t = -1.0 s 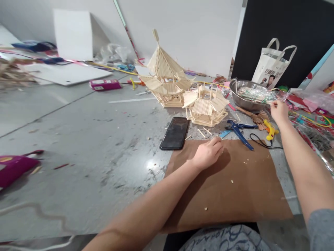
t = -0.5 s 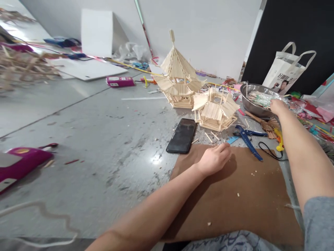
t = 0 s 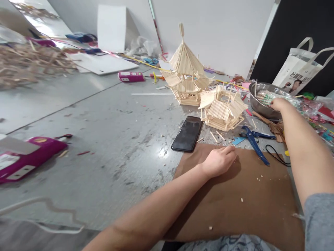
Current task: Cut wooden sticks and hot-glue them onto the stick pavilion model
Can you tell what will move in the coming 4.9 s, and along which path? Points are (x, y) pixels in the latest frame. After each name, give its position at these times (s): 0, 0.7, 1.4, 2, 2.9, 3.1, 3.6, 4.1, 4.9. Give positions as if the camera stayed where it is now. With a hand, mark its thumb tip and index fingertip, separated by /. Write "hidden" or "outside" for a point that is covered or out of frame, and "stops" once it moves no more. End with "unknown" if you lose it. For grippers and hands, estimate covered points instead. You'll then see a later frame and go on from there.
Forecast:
long wooden chopstick: hidden (282, 78) (241, 143) (261, 156) (269, 148) (276, 142) (272, 140) (254, 148) (243, 157)
clear and green plastic chopstick wrapper: hidden (282, 79) (240, 151) (253, 159) (248, 155) (239, 148) (248, 172) (260, 201) (260, 201)
left hand: (234, 158)/(234, 158) (235, 158)/(235, 158) (238, 155)/(243, 157) (245, 165)/(236, 173) (239, 159)/(233, 166) (231, 149)/(225, 156) (207, 135)/(206, 131) (234, 155)/(234, 151) (230, 143)/(230, 143)
right hand: (269, 107)/(270, 105) (283, 95)/(278, 96) (235, 164)/(232, 161) (272, 150)/(262, 149) (281, 138)/(265, 143) (301, 131)/(287, 136) (295, 131)/(281, 136) (261, 140)/(254, 144) (247, 133)/(246, 146)

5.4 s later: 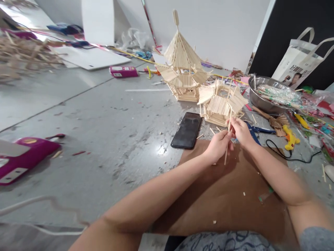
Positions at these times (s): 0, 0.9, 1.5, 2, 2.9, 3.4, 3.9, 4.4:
blue ratchet cutter: (256, 132) (256, 132) (256, 132) (256, 132) (253, 131) (255, 130) (269, 122) (276, 120)
long wooden chopstick: (228, 138) (224, 136) (224, 135) (226, 137) (232, 143) (228, 138) (235, 143) (236, 138)
left hand: (232, 133)/(234, 139) (229, 132)/(230, 138) (229, 132)/(230, 139) (230, 130)/(231, 136) (244, 129)/(242, 140) (237, 124)/(235, 136) (244, 131)/(241, 144) (246, 131)/(241, 143)
right hand: (231, 117)/(228, 124) (228, 119)/(225, 123) (228, 117)/(225, 121) (230, 120)/(227, 124) (253, 135)/(249, 136) (259, 138)/(260, 138) (267, 140)/(268, 142) (263, 137)/(258, 131)

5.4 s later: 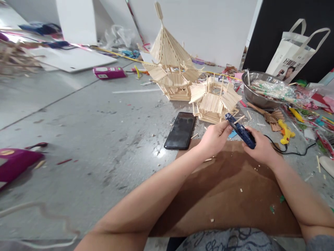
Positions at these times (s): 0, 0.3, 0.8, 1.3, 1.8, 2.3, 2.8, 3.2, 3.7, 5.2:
long wooden chopstick: (225, 130) (226, 131) (224, 131) (222, 136) (221, 136) (222, 133) (220, 139) (219, 140) (222, 134) (220, 141)
right hand: (244, 144)/(242, 130) (243, 145)/(241, 135) (241, 145)/(241, 140) (241, 145)/(240, 134) (244, 145)/(241, 133) (241, 145)/(238, 134) (244, 146)/(240, 131) (243, 146)/(241, 138) (241, 146)/(239, 136) (244, 146)/(240, 134)

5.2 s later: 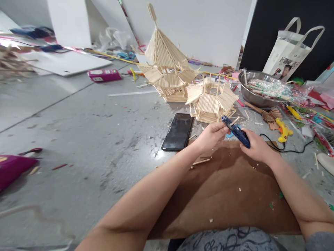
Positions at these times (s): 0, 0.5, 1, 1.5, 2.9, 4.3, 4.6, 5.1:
blue ratchet cutter: (236, 132) (237, 133) (241, 131) (248, 141) (254, 133) stops
long wooden chopstick: (217, 141) (215, 142) (220, 142) (220, 137) (206, 143) (217, 136) stops
short wooden stick piece: hidden hidden hidden hidden (238, 138) (219, 117) stops
left hand: (231, 128)/(227, 135) (232, 128)/(227, 136) (232, 128)/(228, 135) (230, 133)/(229, 139) (232, 138)/(228, 143) (221, 118)/(222, 121) (221, 116)/(221, 120) (219, 116)/(221, 117)
right hand: (241, 145)/(238, 133) (243, 146)/(239, 137) (249, 146)/(240, 124) (246, 134)/(248, 119) (243, 134)/(240, 136) (218, 113)/(221, 116) stops

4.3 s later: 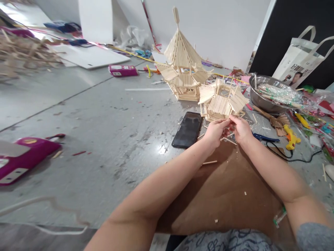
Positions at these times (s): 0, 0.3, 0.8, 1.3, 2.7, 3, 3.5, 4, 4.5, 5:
blue ratchet cutter: (262, 138) (262, 138) (262, 138) (262, 138) (260, 129) (263, 128) (255, 127) (254, 128) (254, 128) (250, 132)
short wooden stick piece: (229, 119) (230, 118) (229, 117) (228, 116) (238, 127) (236, 124) (236, 126) (234, 125) (238, 125) (238, 127)
left hand: (232, 120)/(232, 123) (231, 118)/(231, 122) (230, 118)/(231, 119) (230, 117)/(230, 120) (239, 130)/(237, 137) (238, 127)/(240, 132) (239, 127)/(237, 137) (236, 127)/(236, 135) (238, 127)/(238, 133) (236, 132)/(237, 138)
right hand: (229, 115)/(231, 118) (229, 114)/(231, 117) (229, 113)/(230, 117) (229, 113)/(230, 118) (262, 137)/(267, 144) (270, 143)/(272, 145) (259, 142)/(251, 137) unknown

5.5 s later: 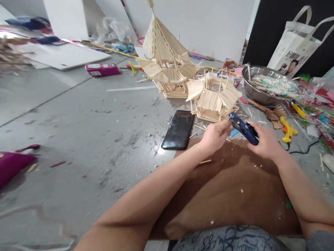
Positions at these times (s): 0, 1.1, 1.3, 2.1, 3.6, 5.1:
right hand: (248, 142)/(245, 125) (250, 141)/(245, 127) (248, 141)/(244, 129) (242, 140)/(242, 133) (244, 142)/(241, 128) (241, 141)/(241, 135)

